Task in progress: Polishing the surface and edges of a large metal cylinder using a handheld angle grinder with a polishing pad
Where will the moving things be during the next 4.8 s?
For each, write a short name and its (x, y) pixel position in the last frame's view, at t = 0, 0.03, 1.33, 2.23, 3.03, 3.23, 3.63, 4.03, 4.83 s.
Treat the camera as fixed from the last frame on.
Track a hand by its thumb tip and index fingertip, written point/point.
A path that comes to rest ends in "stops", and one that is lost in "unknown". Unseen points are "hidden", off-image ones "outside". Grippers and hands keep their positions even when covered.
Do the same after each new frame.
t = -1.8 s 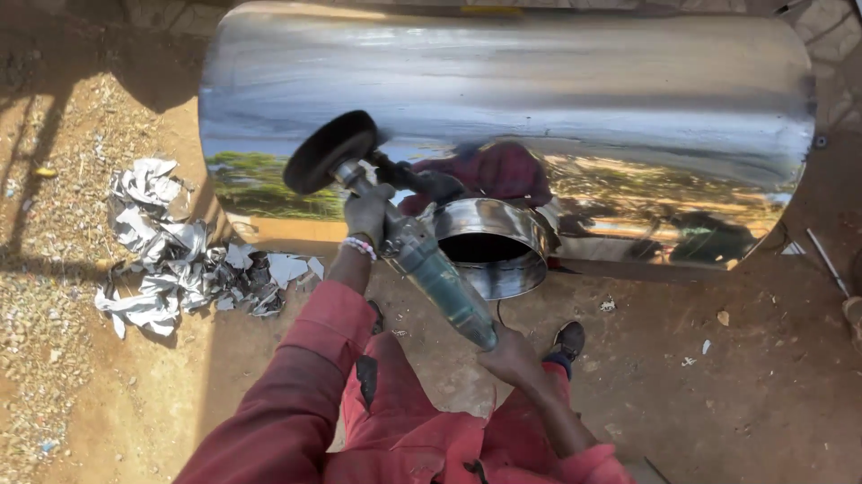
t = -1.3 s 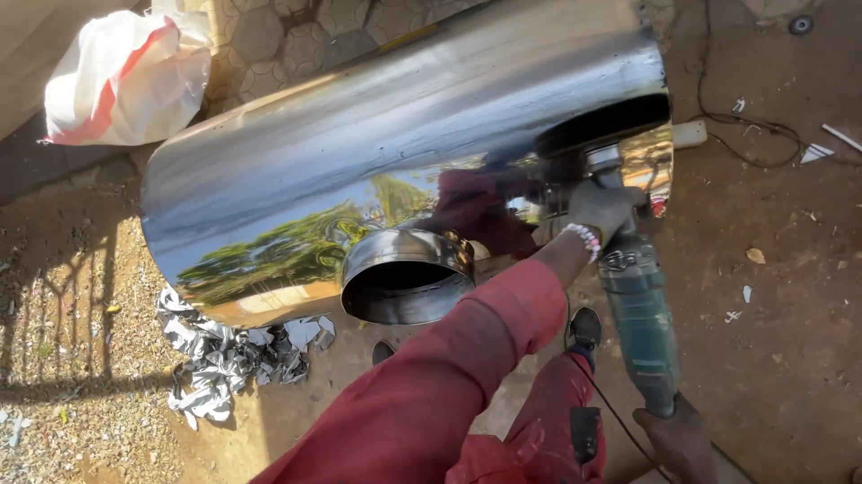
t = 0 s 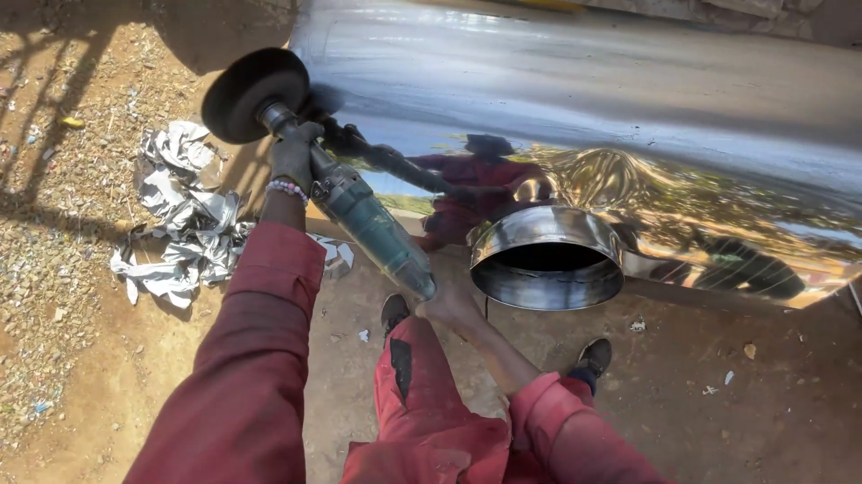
teal grinder with black polishing wheel: (337, 191) (343, 191) (663, 293) (383, 208) (812, 327) (712, 299) (432, 228) (345, 199) (835, 334)
left hand: (331, 134)/(316, 141) (336, 133)/(326, 138) (710, 227)/(691, 223) (384, 150)/(368, 158) outside (771, 234)/(764, 237) (420, 160)/(416, 163) (327, 146)/(324, 153) outside
right hand: (411, 309)/(422, 287) (415, 315)/(428, 298) (626, 428)/(625, 427) (457, 342)/(456, 317) (696, 447)/(707, 453) (647, 430)/(650, 429) (499, 350)/(497, 342) (420, 298)/(431, 293) (719, 459)/(726, 466)

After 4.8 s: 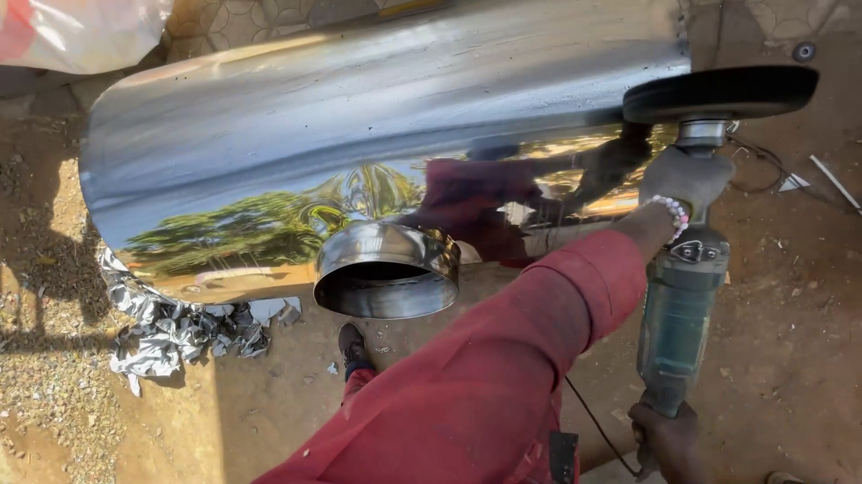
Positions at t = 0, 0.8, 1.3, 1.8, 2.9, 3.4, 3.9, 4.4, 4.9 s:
teal grinder with black polishing wheel: (690, 253) (183, 263) (357, 260) (679, 261) (267, 264) (654, 259) (376, 260) (155, 255) (481, 259)
left hand: (707, 177)/(706, 188) (180, 221)/(182, 225) (323, 189)/(325, 196) (705, 172)/(692, 175) (242, 202)/(245, 203) (674, 175)/(675, 183) (359, 188)/(364, 197) (154, 203)/(156, 205) (466, 174)/(460, 175)
right hand: (632, 413)/(639, 418) (276, 352)/(294, 331) (444, 387)/(453, 379) (624, 424)/(633, 431) (346, 371)/(363, 356) (589, 393)/(598, 414) (423, 386)/(436, 388) (239, 344)/(264, 334) (533, 393)/(544, 387)

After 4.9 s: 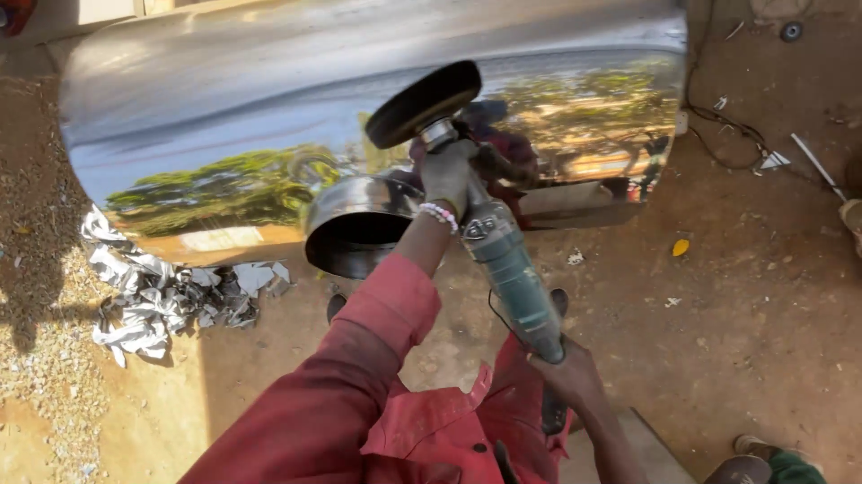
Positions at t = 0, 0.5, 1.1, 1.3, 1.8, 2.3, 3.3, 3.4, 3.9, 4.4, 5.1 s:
teal grinder with black polishing wheel: (488, 229) (710, 238) (804, 72) (807, 77) (756, 103) (773, 97) outside outside outside outside outside
left hand: (476, 144)/(470, 145) (697, 161)/(682, 163) outside/(766, 11) (753, 26)/(749, 42) (684, 76)/(678, 84) (702, 81)/(685, 101) outside outside outside outside outside
right hand: (534, 355)/(543, 351) (800, 370)/(803, 361) outside outside outside outside outside outside outside outside outside

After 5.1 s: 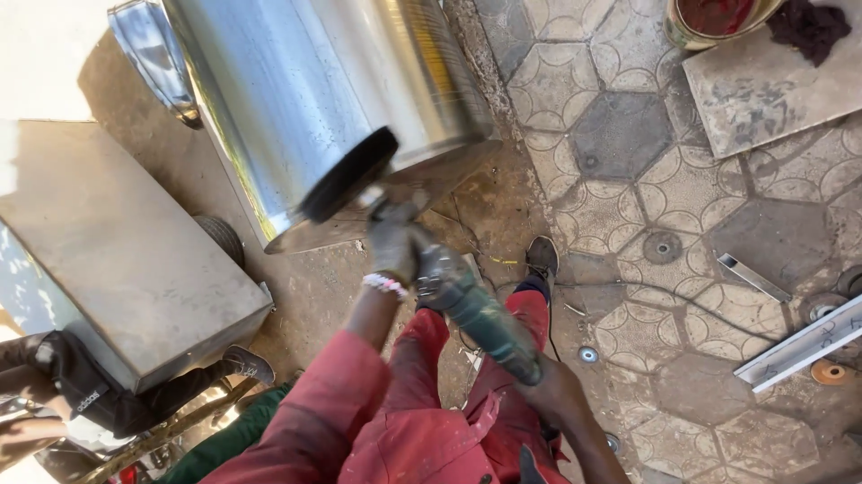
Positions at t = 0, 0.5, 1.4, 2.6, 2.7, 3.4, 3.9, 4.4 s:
teal grinder with black polishing wheel: (439, 276) (473, 265) (427, 289) (381, 303) (399, 306) (539, 245) (501, 273) (472, 268)
left hand: (426, 229)/(416, 217) (457, 203)/(444, 205) (401, 240)/(390, 239) (344, 250)/(340, 249) (356, 243)/(356, 242) (517, 179)/(510, 174) (479, 216)/(471, 211) (447, 210)/(440, 212)
right hand: (516, 381)/(522, 365) (530, 386)/(542, 373) (496, 407)/(508, 397) (456, 420)/(473, 402) (462, 424)/(485, 411) (566, 373)/(575, 372) (562, 384)/(574, 372) (537, 392)/(549, 371)

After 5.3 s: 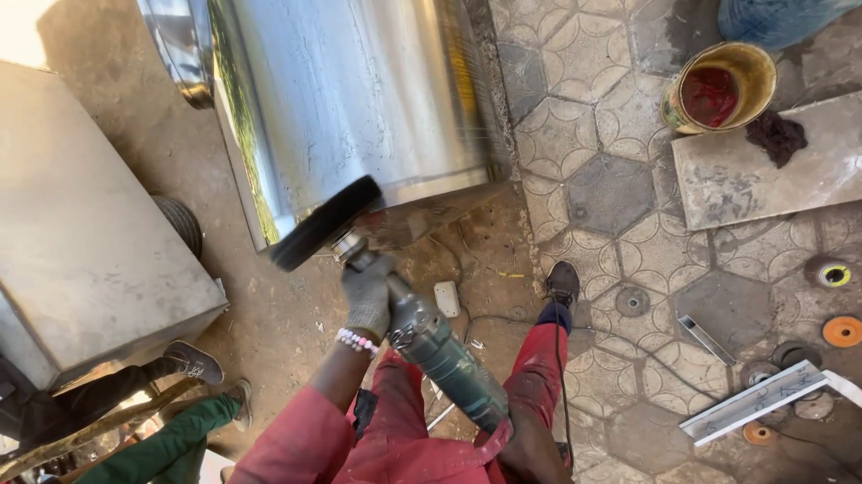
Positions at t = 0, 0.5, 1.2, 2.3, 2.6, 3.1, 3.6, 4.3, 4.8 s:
teal grinder with black polishing wheel: (411, 323) (561, 266) (522, 288) (497, 299) (445, 306) (422, 314) (467, 313) (481, 299) (555, 263)
left hand: (403, 259)/(387, 254) (567, 212)/(555, 208) (533, 230)/(524, 228) (483, 247)/(473, 242) (429, 251)/(414, 251) (392, 256)/(387, 263) (445, 255)/(432, 257) (462, 233)/(457, 232) (561, 210)/(550, 204)
right hand: (482, 422)/(490, 403) (555, 387)/(563, 389) (528, 414)/(532, 408) (528, 438)/(542, 433) (493, 432)/(510, 438) (492, 425)/(504, 409) (524, 442)/(539, 434) (533, 430)/(538, 424) (555, 379)/(563, 380)

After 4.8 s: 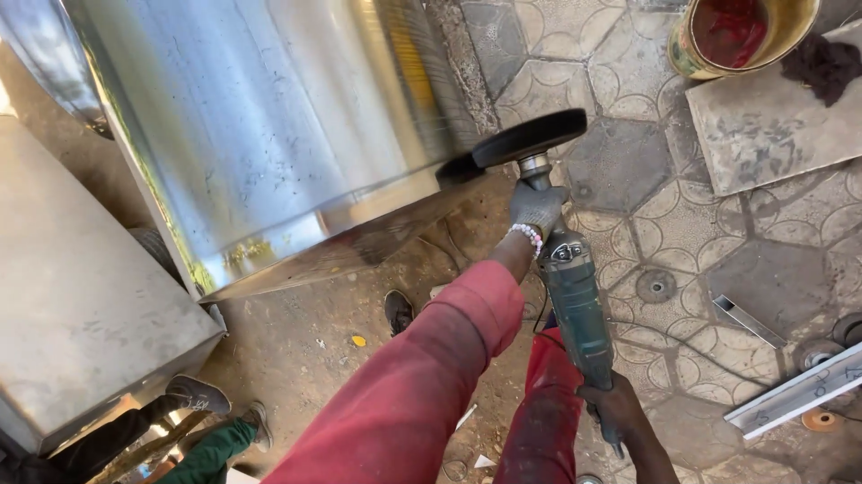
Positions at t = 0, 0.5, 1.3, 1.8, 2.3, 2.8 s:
teal grinder with black polishing wheel: (564, 255) (433, 335) (495, 333) (329, 353) (460, 323) (309, 371)
left hand: (564, 193)/(550, 186) (423, 268)/(411, 268) (473, 264)/(456, 263) (280, 300)/(269, 307) (407, 256)/(399, 253) (255, 337)/(259, 338)
right hand: (577, 390)/(586, 390) (525, 467)/(530, 443) (562, 465)/(567, 453) (466, 461)/(472, 444) outside (443, 446)/(458, 399)

